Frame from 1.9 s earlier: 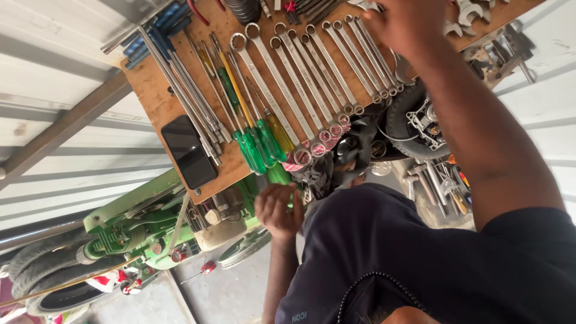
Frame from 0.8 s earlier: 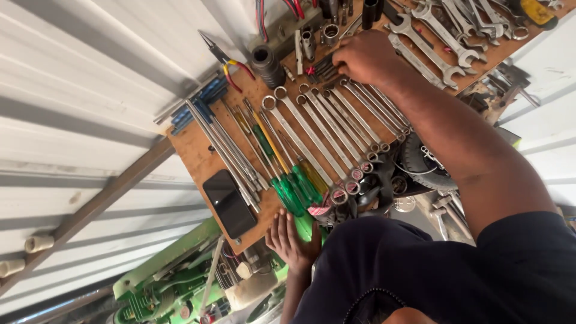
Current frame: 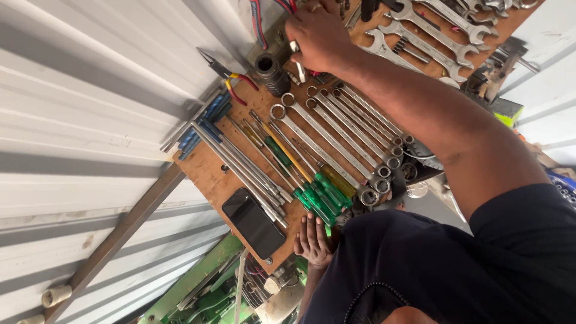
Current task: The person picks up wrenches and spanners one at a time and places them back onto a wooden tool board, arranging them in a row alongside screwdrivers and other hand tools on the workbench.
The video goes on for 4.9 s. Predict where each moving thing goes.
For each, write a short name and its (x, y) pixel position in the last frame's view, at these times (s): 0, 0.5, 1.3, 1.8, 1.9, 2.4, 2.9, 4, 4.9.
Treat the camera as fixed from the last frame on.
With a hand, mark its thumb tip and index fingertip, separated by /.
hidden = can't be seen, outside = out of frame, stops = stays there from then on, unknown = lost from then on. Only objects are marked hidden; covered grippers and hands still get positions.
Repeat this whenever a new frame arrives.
slim silver tubular socket: (298, 60) (276, 53) (287, 58) stops
thick silver deep socket: hidden hidden (309, 46) (298, 56) (299, 56) (297, 57) (294, 61) (298, 64) (298, 64)
left hand: (334, 223)/(316, 217) (331, 226)/(315, 219) (325, 228)/(318, 218) (327, 225)/(320, 218) (325, 226)/(320, 217) (324, 223)/(320, 216) (326, 224)/(321, 218) (327, 225)/(322, 219) (332, 227)/(328, 221)
right hand: (295, 60)/(295, 36) (272, 52)/(280, 44) (302, 49)/(302, 31) (292, 59)/(292, 42) (294, 59)/(294, 42) (295, 55)/(296, 42) (292, 59)/(295, 45) (305, 54)/(298, 37) (320, 31)/(320, 27)

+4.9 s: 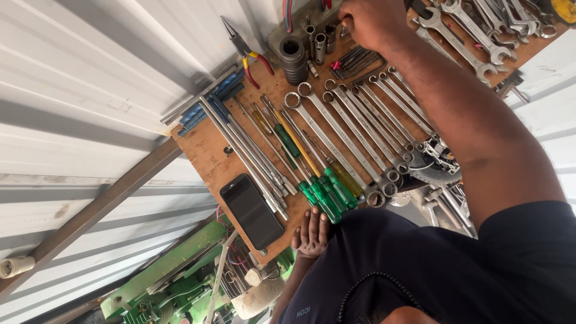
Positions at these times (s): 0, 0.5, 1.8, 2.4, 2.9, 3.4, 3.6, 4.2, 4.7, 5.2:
short wide chrome socket: (347, 24) (335, 19) (343, 37) stops
right hand: (341, 21)/(342, 17) (332, 16)/(334, 7) (360, 16)/(359, 9) (350, 18)/(347, 7) unknown

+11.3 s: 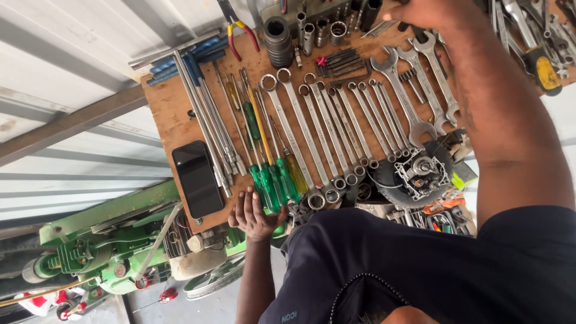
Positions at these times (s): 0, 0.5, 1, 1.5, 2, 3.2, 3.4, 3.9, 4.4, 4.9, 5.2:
large dark hex key: (353, 78) (353, 78) (353, 78) (353, 78) (353, 78) (337, 79) (352, 51) (350, 48) (337, 49) (347, 31) (351, 31)
left hand: (284, 202)/(254, 193) (282, 198)/(250, 190) (283, 199)/(252, 190) (282, 199)/(251, 190) (281, 200)/(251, 190) (279, 200)/(249, 191) (278, 200)/(249, 191) (272, 203)/(242, 192) (271, 206)/(242, 193) stops

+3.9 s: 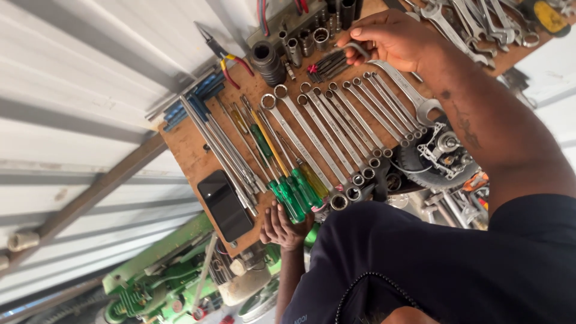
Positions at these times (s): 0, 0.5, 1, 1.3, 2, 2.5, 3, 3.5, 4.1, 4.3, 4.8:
large dark hex key: (351, 46) (335, 51) (340, 32) (345, 30) (316, 57) (293, 73) (304, 60) stops
left hand: (309, 210)/(278, 205) (308, 214)/(277, 206) (309, 216)/(280, 206) (309, 216)/(280, 206) (307, 216)/(278, 206) (303, 217)/(278, 206) (296, 218)/(280, 206) stops
right hand: (357, 33)/(343, 40) (339, 50)/(330, 39) (342, 28)/(338, 22) (352, 22)/(344, 19) (324, 46)/(312, 43) (296, 68)/(292, 62) (320, 47)/(323, 46) (329, 46)/(328, 42) (328, 47)/(328, 44) (327, 47)/(325, 44) (335, 45)/(331, 43)

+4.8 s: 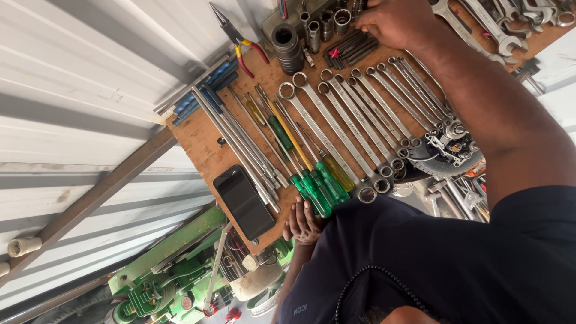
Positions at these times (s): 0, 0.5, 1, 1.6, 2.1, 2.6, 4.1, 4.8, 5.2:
right hand: (365, 27)/(361, 25) (370, 51)/(364, 30) (370, 45)/(372, 37) (370, 48)/(374, 43) (366, 63)/(363, 43) (362, 41)/(365, 33) (363, 44)/(364, 37) (366, 45)/(366, 39) (373, 57)/(368, 51)

